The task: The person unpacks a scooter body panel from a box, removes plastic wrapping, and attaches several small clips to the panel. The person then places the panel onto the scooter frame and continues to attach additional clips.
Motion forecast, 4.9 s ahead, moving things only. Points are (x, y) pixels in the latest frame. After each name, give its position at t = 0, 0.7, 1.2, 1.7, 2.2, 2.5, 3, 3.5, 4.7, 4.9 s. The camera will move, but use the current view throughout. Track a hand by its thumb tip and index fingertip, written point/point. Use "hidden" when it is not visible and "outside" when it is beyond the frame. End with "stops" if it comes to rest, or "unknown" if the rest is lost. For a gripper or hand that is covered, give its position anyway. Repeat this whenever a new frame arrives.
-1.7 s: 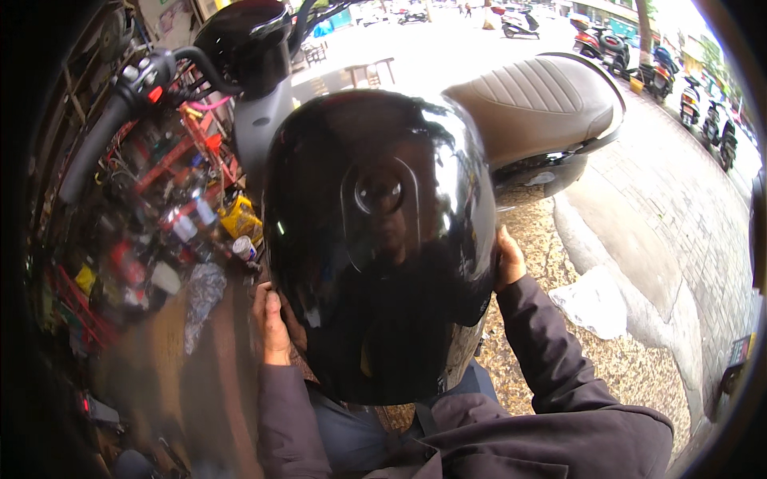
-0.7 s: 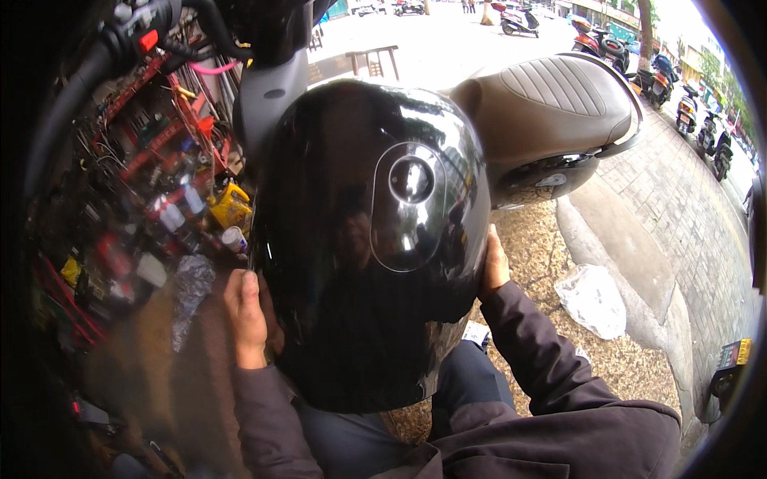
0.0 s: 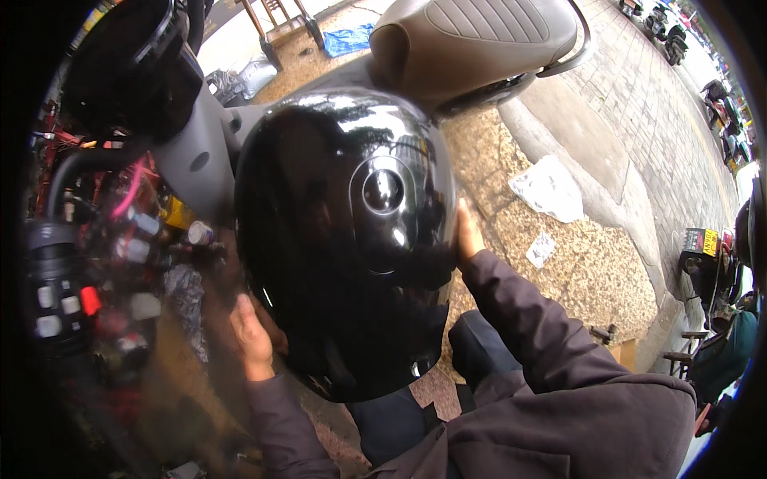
glossy black scooter body panel: (345, 239) (384, 345) (260, 449) outside outside (127, 437) (131, 438) (134, 443) (122, 446) (118, 446)
left hand: (243, 300)/(263, 309) (331, 448)/(345, 434) outside outside outside (145, 453)/(144, 437) (141, 461)/(147, 445) (150, 464)/(151, 453) (123, 460)/(129, 460) (117, 457)/(123, 457)
right hand: (465, 201)/(439, 215) (456, 214)/(434, 232) (191, 361)/(198, 310) unknown

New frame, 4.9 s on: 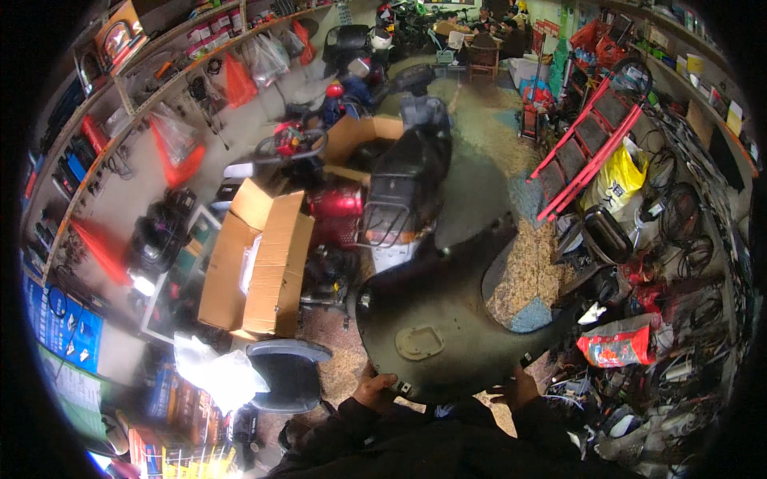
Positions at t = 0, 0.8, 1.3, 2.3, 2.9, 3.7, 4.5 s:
glossy black scooter body panel: (437, 321) (453, 182) (412, 158) (348, 225) outside outside (332, 476)
left hand: (391, 378)/(395, 351) (436, 210)/(431, 204) (422, 174)/(407, 171) (388, 272)/(375, 267) outside outside outside
right hand: (517, 359)/(498, 369) (519, 203)/(509, 207) (468, 151)/(464, 156) (405, 169)/(394, 176) (373, 288)/(374, 289) (332, 306)/(337, 305) (251, 262)/(268, 261)

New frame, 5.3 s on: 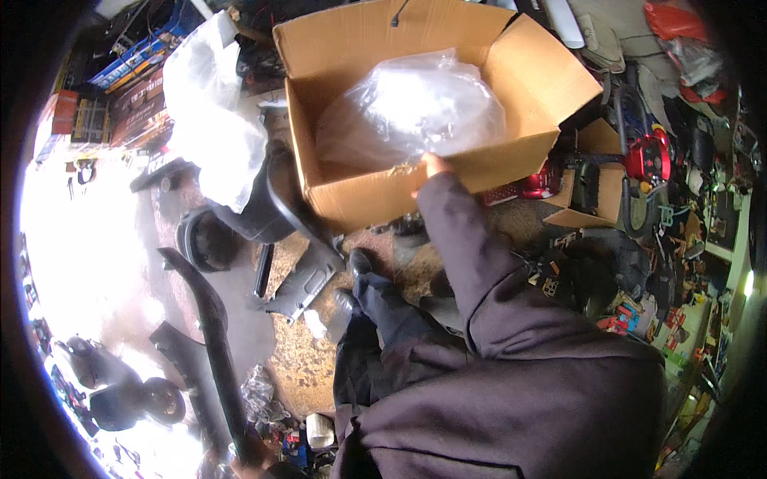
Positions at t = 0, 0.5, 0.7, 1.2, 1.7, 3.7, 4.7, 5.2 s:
glossy black scooter body panel: (206, 357) (191, 327) (184, 327) (192, 314) (188, 309) (219, 379) (208, 407) (214, 403)
large open cardboard box: (425, 117) (425, 141) (425, 141) (425, 141) (425, 141) (420, 105) (422, 109) (395, 161)
clear plastic bag: (411, 114) (411, 114) (399, 116) (310, 116) (293, 93) (420, 129) stops
left hand: (233, 439)/(234, 427) (209, 396)/(212, 385) (207, 393)/(210, 384) (179, 350)/(183, 341) (182, 347)/(187, 338) (232, 437)/(230, 419) (239, 434)/(233, 421) (232, 437)/(234, 427)
right hand: (422, 154)/(425, 162) (430, 99)/(451, 74) (427, 117)/(434, 81) (233, 145)/(234, 146) (287, 137)/(289, 137) (462, 139)/(458, 143) (532, 173)/(524, 173) (550, 193)/(552, 187)

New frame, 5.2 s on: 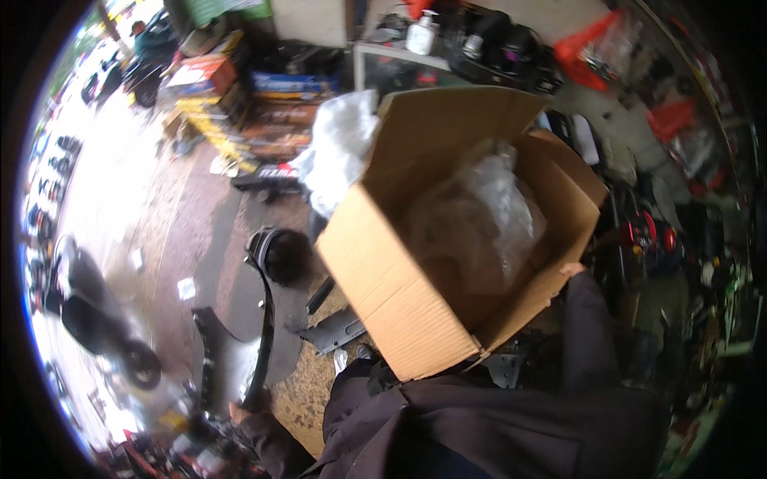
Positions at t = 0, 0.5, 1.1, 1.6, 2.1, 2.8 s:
glossy black scooter body panel: (237, 357) (231, 325) (212, 341) (262, 367) (523, 414) (666, 366)
large open cardboard box: (458, 234) (448, 262) (489, 351) (593, 472) outside (633, 472)
left hand: (233, 395)/(240, 390) (215, 367)/(226, 356) (225, 350)/(234, 339) (286, 388)/(294, 366) (430, 470)/(447, 444) (631, 411)/(635, 389)
right hand: (561, 250)/(564, 252) (532, 306)/(542, 306) (527, 380)/(530, 377) outside/(574, 476) outside outside

